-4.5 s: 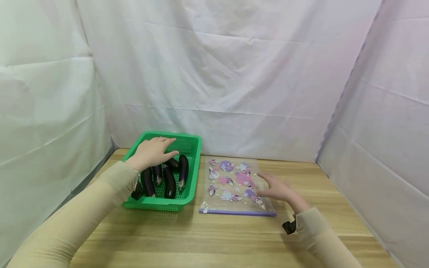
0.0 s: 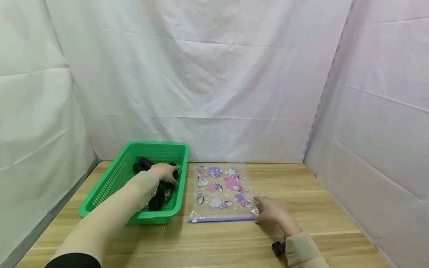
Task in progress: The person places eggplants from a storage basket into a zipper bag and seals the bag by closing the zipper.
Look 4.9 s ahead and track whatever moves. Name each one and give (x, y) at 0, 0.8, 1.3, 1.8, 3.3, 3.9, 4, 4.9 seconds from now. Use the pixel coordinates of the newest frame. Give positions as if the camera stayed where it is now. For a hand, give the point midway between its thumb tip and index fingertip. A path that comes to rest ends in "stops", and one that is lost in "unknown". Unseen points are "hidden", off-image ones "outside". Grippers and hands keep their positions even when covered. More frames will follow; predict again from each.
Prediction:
dark purple eggplant: (172, 180) (172, 179) (172, 179) (172, 179) (168, 173) (164, 170) stops
left hand: (177, 176) (178, 179) (178, 180) (176, 178) (171, 173) (168, 172) (168, 171) (166, 169)

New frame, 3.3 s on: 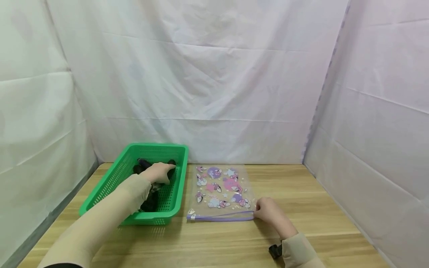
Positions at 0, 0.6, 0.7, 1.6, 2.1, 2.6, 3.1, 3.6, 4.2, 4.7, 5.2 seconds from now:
dark purple eggplant: (168, 173) (164, 171) (164, 171) (162, 172) (164, 177) (165, 177) (165, 175) (164, 172) (165, 169) (165, 167) (165, 164)
left hand: (171, 174) (168, 172) (168, 172) (165, 170) (165, 177) (166, 180) (166, 177) (165, 173) (166, 170) (165, 167) (166, 165)

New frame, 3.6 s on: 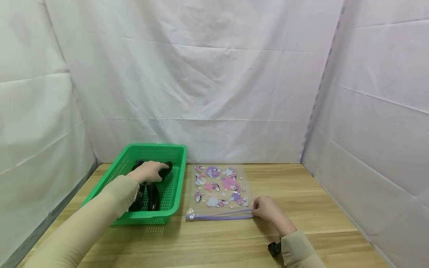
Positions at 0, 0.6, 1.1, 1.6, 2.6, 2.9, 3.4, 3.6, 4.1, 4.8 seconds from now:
dark purple eggplant: (162, 172) (163, 169) (163, 167) (164, 164) (166, 160) (168, 161) (169, 160) (170, 160) (172, 160) (178, 161)
left hand: (163, 173) (164, 170) (163, 167) (164, 165) (166, 161) (167, 161) (169, 161) (170, 161) (172, 161) (178, 163)

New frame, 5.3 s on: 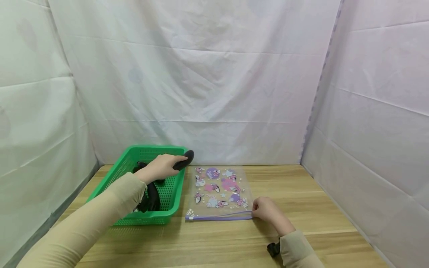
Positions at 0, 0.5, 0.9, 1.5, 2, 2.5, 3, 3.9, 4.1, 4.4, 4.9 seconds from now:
dark purple eggplant: (182, 162) (189, 167) (196, 171) (206, 180) (219, 194) (227, 211) (228, 218) stops
left hand: (182, 165) (189, 170) (195, 175) (205, 186) (217, 200) (225, 217) (226, 225) stops

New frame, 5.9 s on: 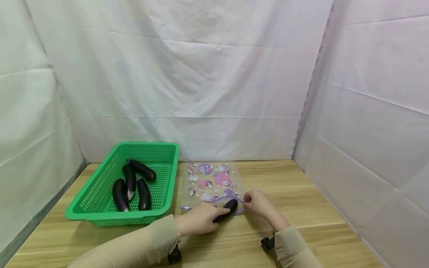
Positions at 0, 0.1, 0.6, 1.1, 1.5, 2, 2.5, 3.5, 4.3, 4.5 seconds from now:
dark purple eggplant: (225, 212) (225, 212) (225, 212) (226, 209) (228, 209) (228, 207) (230, 206) (231, 206) stops
left hand: (224, 219) (224, 219) (224, 218) (225, 217) (226, 215) (228, 213) (230, 213) (230, 218) stops

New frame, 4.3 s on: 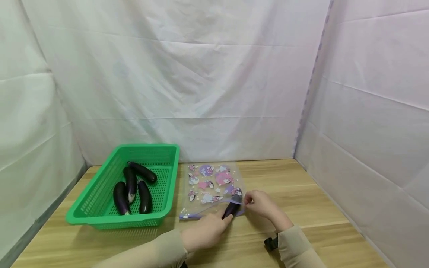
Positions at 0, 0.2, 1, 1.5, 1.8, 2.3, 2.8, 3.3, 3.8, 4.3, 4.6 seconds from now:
dark purple eggplant: (233, 205) (234, 204) (237, 201) (238, 200) (238, 198) (238, 196) (237, 193) (237, 189) (237, 185) stops
left hand: (228, 223) (230, 221) (233, 220) (234, 219) (235, 218) (237, 215) (236, 214) (236, 209) (238, 207) (242, 207) (242, 208)

